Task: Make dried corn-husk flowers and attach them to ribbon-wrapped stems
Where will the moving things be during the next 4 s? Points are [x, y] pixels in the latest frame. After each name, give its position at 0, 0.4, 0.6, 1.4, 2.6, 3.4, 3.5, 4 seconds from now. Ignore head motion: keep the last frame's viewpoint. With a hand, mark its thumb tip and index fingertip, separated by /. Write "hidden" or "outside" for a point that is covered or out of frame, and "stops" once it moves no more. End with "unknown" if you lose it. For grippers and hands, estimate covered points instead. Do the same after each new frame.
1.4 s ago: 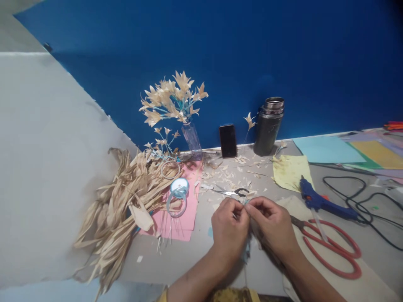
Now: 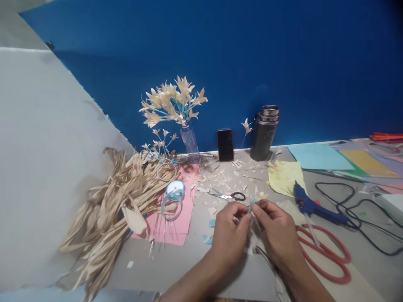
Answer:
corn-husk flower on thin stem: [251, 210] [253, 207] [254, 208] [241, 217] [236, 222] stops
light blue ribbon strip: [250, 211] [246, 234] [242, 230] [236, 233] [239, 223] [237, 215] stops
left hand: [248, 213]/[250, 219] [251, 211]/[248, 217] [252, 214]/[246, 219] [237, 215]/[229, 216] [234, 206]/[236, 210] [233, 207]/[230, 214] [230, 204]/[229, 214] [233, 208]/[230, 212]
right hand: [251, 205]/[254, 212] [251, 210]/[254, 214] [251, 211]/[253, 215] [261, 204]/[266, 224] [239, 222]/[237, 223] [238, 224]/[239, 231] stops

